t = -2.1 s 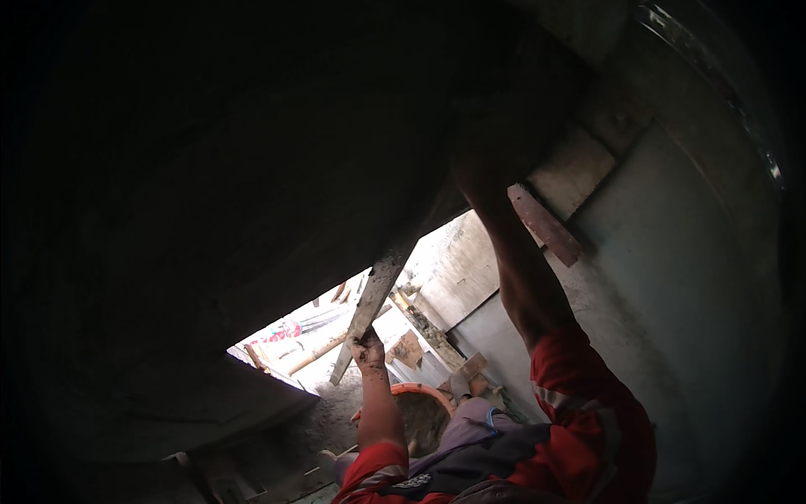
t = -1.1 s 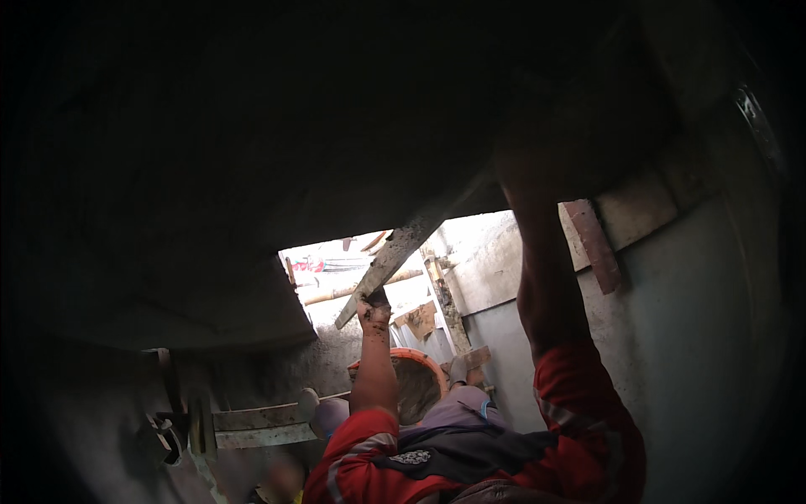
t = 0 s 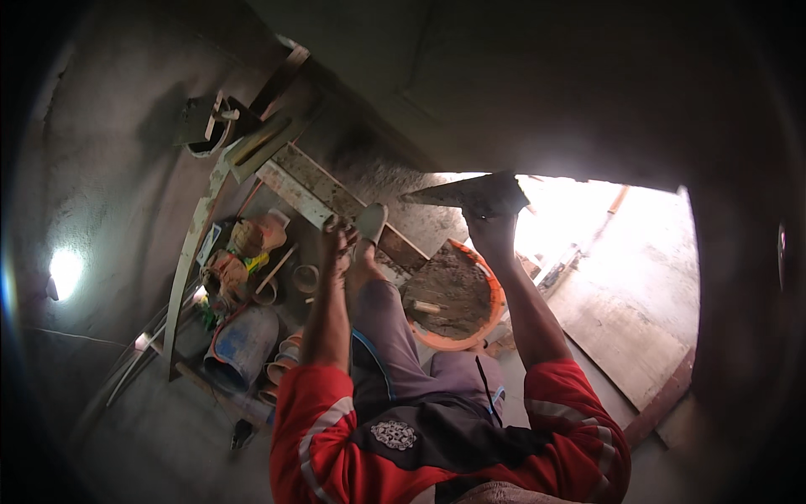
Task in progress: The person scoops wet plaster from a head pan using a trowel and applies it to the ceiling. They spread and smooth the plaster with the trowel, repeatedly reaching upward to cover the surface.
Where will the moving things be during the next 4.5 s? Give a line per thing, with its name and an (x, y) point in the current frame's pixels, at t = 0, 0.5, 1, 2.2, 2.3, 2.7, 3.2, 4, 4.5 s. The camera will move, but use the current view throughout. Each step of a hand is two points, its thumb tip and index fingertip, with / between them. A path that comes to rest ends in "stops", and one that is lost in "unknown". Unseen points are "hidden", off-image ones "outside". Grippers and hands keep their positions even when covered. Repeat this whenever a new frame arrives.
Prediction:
long wooden straightedge: (476, 193) (403, 186) (395, 182) (399, 136) (405, 135) (415, 170) (444, 217) (454, 207) (597, 216)
left hand: (344, 223)/(342, 217) (301, 322)/(299, 319) (323, 267)/(314, 259) (292, 151)/(284, 162) (288, 211)/(282, 211) (277, 256)/(274, 253) (265, 218)/(265, 230) (303, 103)/(318, 86) (460, 265)/(535, 205)
right hand: (470, 200)/(474, 187) (410, 198)/(409, 185) (399, 187)/(398, 175) (423, 152)/(412, 137) (423, 154)/(412, 137) (423, 189)/(420, 166) (433, 225)/(450, 206) (424, 224)/(446, 245) (590, 289)/(614, 311)

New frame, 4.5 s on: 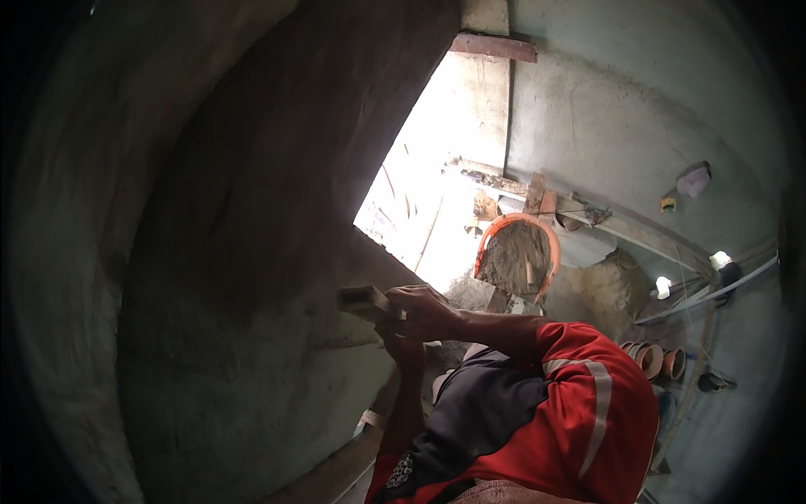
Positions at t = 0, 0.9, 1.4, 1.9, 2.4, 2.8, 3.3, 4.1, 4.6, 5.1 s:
long wooden straightedge: (378, 306) (418, 181) (436, 136) (414, 95) (413, 91) (414, 91) (413, 95) (408, 100) (404, 111) (395, 123)
left hand: (422, 324)/(389, 311) (442, 278)/(407, 265) (457, 288)/(437, 283) (437, 356)/(418, 356) (430, 376)/(416, 379) (430, 373)/(415, 375) (421, 375)/(407, 377) (410, 380)/(394, 380) (408, 385)/(390, 383) (403, 383)/(385, 381)
right hand: (384, 328)/(389, 309) (418, 184)/(424, 185) (431, 118)/(436, 122) (405, 77)/(416, 83) (402, 60)/(413, 63) (401, 58)/(416, 62) (399, 68)/(413, 69) (393, 73)/(408, 72) (392, 86)/(402, 84) (384, 104)/(394, 95)

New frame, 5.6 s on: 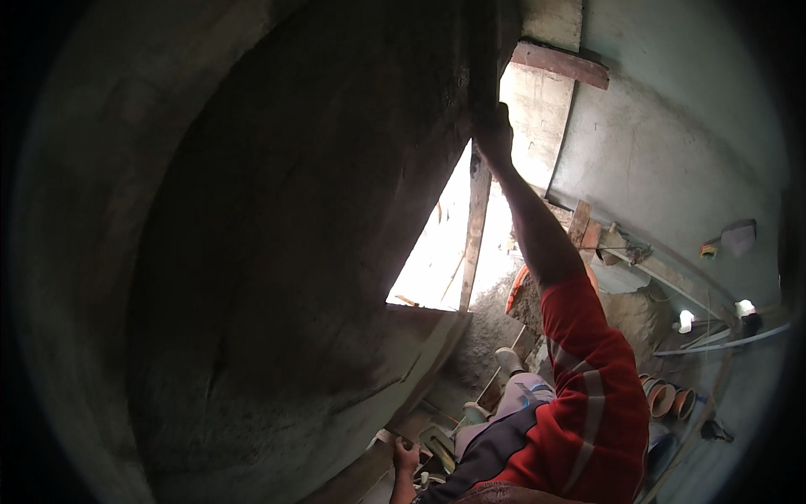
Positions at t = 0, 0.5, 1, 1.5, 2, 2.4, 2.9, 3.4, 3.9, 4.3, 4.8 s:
long wooden straightedge: (484, 132) (482, 106) (475, 122) (460, 147) (449, 167) (442, 181) (433, 197) (416, 228) (397, 273) (363, 363) (384, 442)
left hand: (418, 443)/(400, 437) (423, 444)/(404, 440) (420, 441)/(402, 436) (419, 446)/(403, 440) (419, 447)/(405, 442) (420, 447)/(405, 440) (415, 448)/(401, 441) (415, 456)/(397, 449) (425, 466)/(404, 460) (422, 469)/(400, 461) (373, 460)/(360, 446)
right hand: (472, 112)/(486, 111) (470, 81)/(477, 73) (457, 100)/(468, 86) (452, 122)/(460, 105) (441, 143)/(452, 122) (432, 158)/(441, 139) (425, 177)/(433, 157) (402, 213)/(410, 189) (377, 267)/(384, 258) (368, 386)/(377, 369) (409, 434)/(398, 425)

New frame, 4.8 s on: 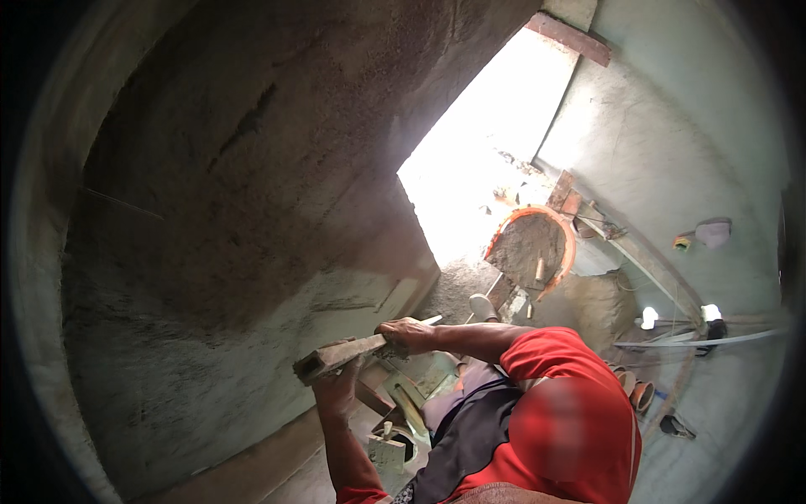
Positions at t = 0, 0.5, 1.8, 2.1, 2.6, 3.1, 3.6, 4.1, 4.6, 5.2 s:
long wooden straightedge: (368, 346) (412, 342) (416, 327) (417, 326) (424, 334) (394, 378) (370, 415) (378, 408) (392, 389) (351, 454)
left hand: (359, 359)/(344, 342) (420, 347)/(412, 342) (444, 423)/(427, 424) (435, 415)/(419, 419) (429, 415)/(424, 418) (412, 407)/(393, 409) (406, 385)/(382, 375) (404, 378)/(395, 372) (402, 373)/(395, 367) (362, 403)/(354, 408)
right hand: (392, 346)/(381, 334) (425, 339)/(418, 324) (438, 328)/(438, 323) (426, 323)/(429, 318) (436, 326)/(433, 322) (416, 358)/(409, 353) (387, 392)/(378, 382) (395, 400)/(373, 383) (414, 356)/(399, 342) (434, 339)/(418, 329)

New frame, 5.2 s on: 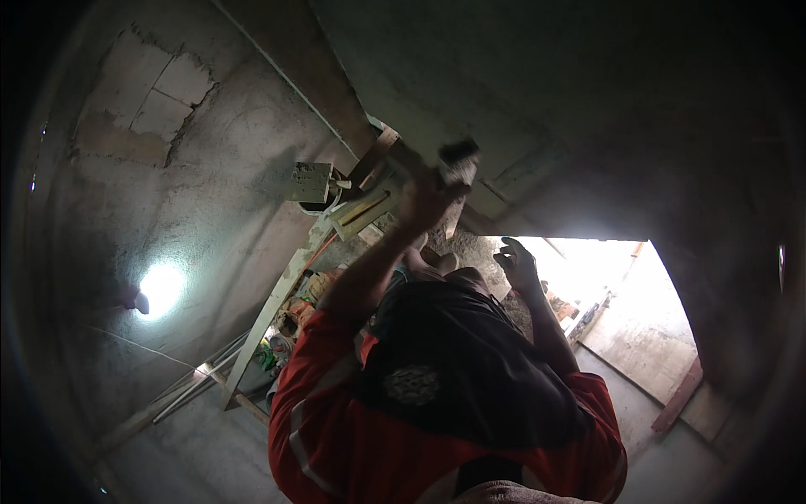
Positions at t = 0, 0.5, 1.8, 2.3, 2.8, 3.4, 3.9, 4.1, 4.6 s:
long wooden straightedge: (453, 189) (358, 54) (375, 162) (367, 155) (394, 164) stops
rectangular plastering float: (365, 210) (365, 210) (365, 210) (365, 210) (374, 204) (431, 193) (455, 114) (507, 136) (589, 266)
left hand: (467, 189)/(451, 175) (318, 3)/outside (379, 161)/(375, 160) (371, 165)/(363, 163) (367, 211)/(365, 208) (421, 211)/(421, 191) (464, 158)/(442, 141) (498, 191)/(480, 161) (505, 163)/(531, 132)
right hand: (498, 258)/(506, 241) (495, 272)/(500, 261) (480, 318)/(485, 323) (476, 316)/(480, 321) (479, 310)/(483, 313) (436, 251)/(443, 238) (470, 219)/(485, 196) (464, 212)/(490, 189) (569, 269)/(571, 271)

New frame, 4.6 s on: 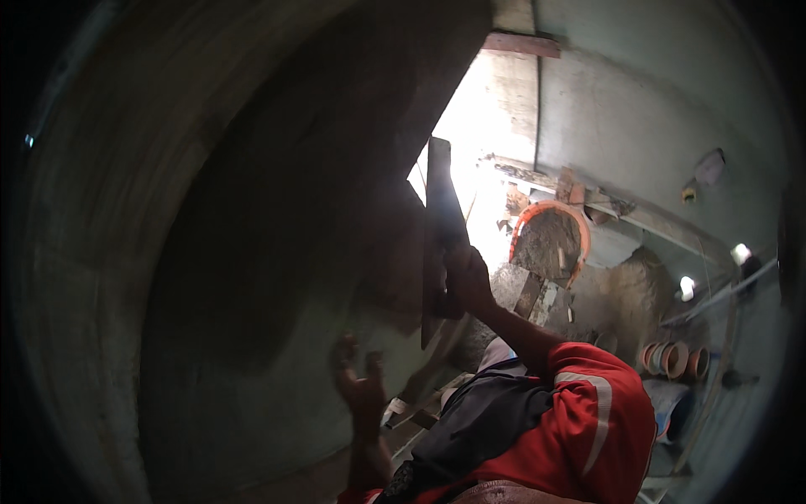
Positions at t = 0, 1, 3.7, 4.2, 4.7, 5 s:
rectangular plastering float: (442, 239) (447, 88) (470, 27) (462, 65) (509, 11) (477, 23)
left hand: (375, 351)/(346, 335) (158, 114)/(114, 101) unknown
right hand: (452, 257)/(454, 252) (453, 97)/(455, 105) (462, 24)/(465, 16) (460, 78)/(467, 79) (511, 7)/(517, 6) (476, 12)/(478, 8)

